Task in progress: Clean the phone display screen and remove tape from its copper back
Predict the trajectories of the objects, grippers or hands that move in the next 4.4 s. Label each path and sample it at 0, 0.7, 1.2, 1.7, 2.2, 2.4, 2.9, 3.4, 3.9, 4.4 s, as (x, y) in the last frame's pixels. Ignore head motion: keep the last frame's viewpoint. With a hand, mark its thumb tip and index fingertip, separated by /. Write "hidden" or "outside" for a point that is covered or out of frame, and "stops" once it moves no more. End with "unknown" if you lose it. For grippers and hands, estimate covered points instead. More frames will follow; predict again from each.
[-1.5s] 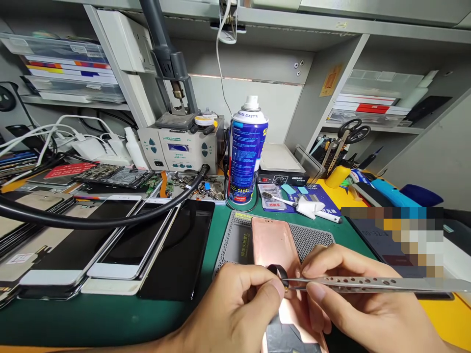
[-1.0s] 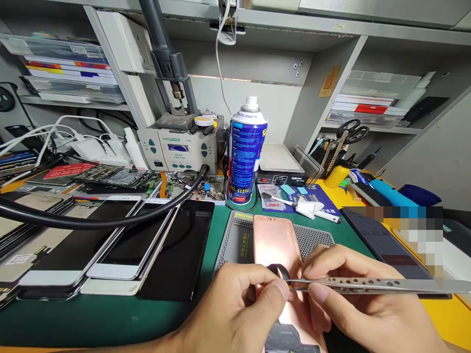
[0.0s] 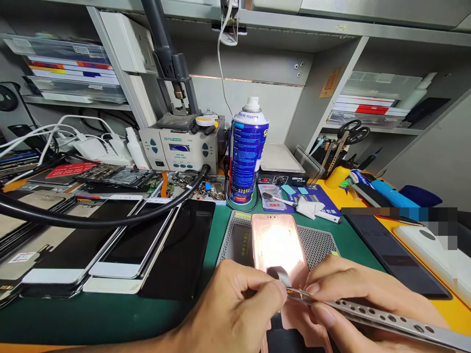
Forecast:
perforated metal tweezers: (374, 317) (377, 320) (381, 318) (384, 315) (383, 307) (383, 304) (385, 305) (387, 310) stops
left hand: (280, 281)/(263, 328) (281, 285)/(272, 336) (279, 282)/(270, 325) (287, 286)/(264, 330) (291, 288)/(285, 328) (289, 290)/(280, 332) (293, 294)/(285, 335) (292, 292)/(282, 331) (293, 295)/(294, 335) (301, 289)/(301, 328)
right hand: (305, 301)/(304, 298) (319, 307)/(318, 316) (319, 300)/(319, 313) (316, 290)/(314, 304) (312, 292)/(310, 303) (312, 292)/(310, 303) (315, 295)/(311, 305) (316, 298)/(311, 310) (318, 297)/(317, 309) (318, 297)/(315, 314)

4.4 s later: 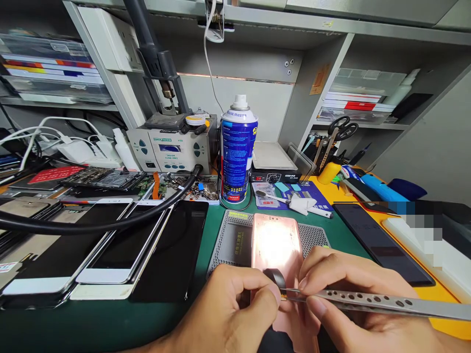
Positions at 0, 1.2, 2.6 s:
perforated metal tweezers: (372, 301) (368, 314) (373, 314)
left hand: (289, 285)/(290, 324) (280, 296)/(281, 341) (281, 291)/(278, 342)
right hand: (306, 291)/(302, 308) (306, 302)/(303, 317) (313, 295)/(313, 314)

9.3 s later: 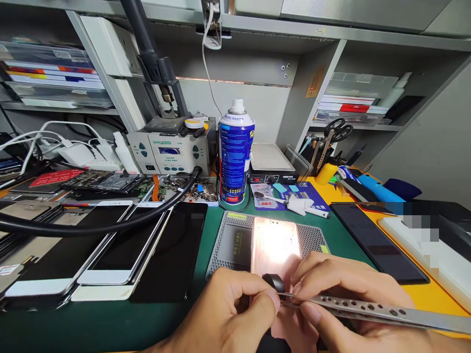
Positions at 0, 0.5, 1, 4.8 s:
copper-backed phone display: (278, 293) (278, 295) (278, 294) (284, 281)
perforated metal tweezers: (368, 311) (371, 312) (371, 312) (364, 248)
right hand: (304, 300)/(298, 312) (307, 298)/(301, 311) (306, 296)/(304, 310) (294, 249)/(279, 242)

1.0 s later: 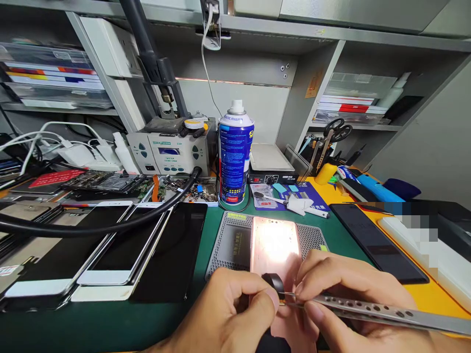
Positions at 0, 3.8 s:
copper-backed phone display: (277, 294) (283, 280)
perforated metal tweezers: (369, 312) (362, 248)
right hand: (305, 296)/(303, 309) (293, 249)/(278, 242)

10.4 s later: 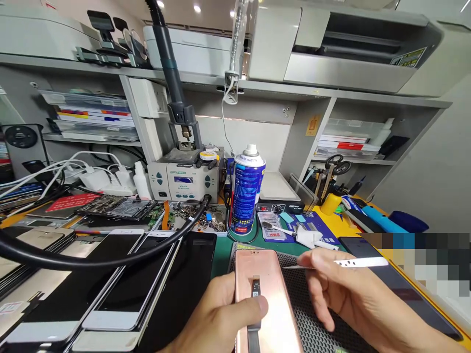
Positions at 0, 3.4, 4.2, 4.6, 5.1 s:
copper-backed phone display: (265, 324) (268, 326) (304, 349) (315, 341) (303, 341)
perforated metal tweezers: (340, 264) (343, 268) (368, 267) (382, 268) (376, 259)
left hand: (276, 299)/(285, 295) (283, 313)/(288, 305) (303, 344)/(308, 305) (303, 327)/(311, 299) (289, 325)/(273, 330)
right hand: (309, 253)/(299, 268) (314, 270)/(322, 296) (332, 265)/(324, 279) (347, 267)/(331, 270) (349, 259)/(329, 257)

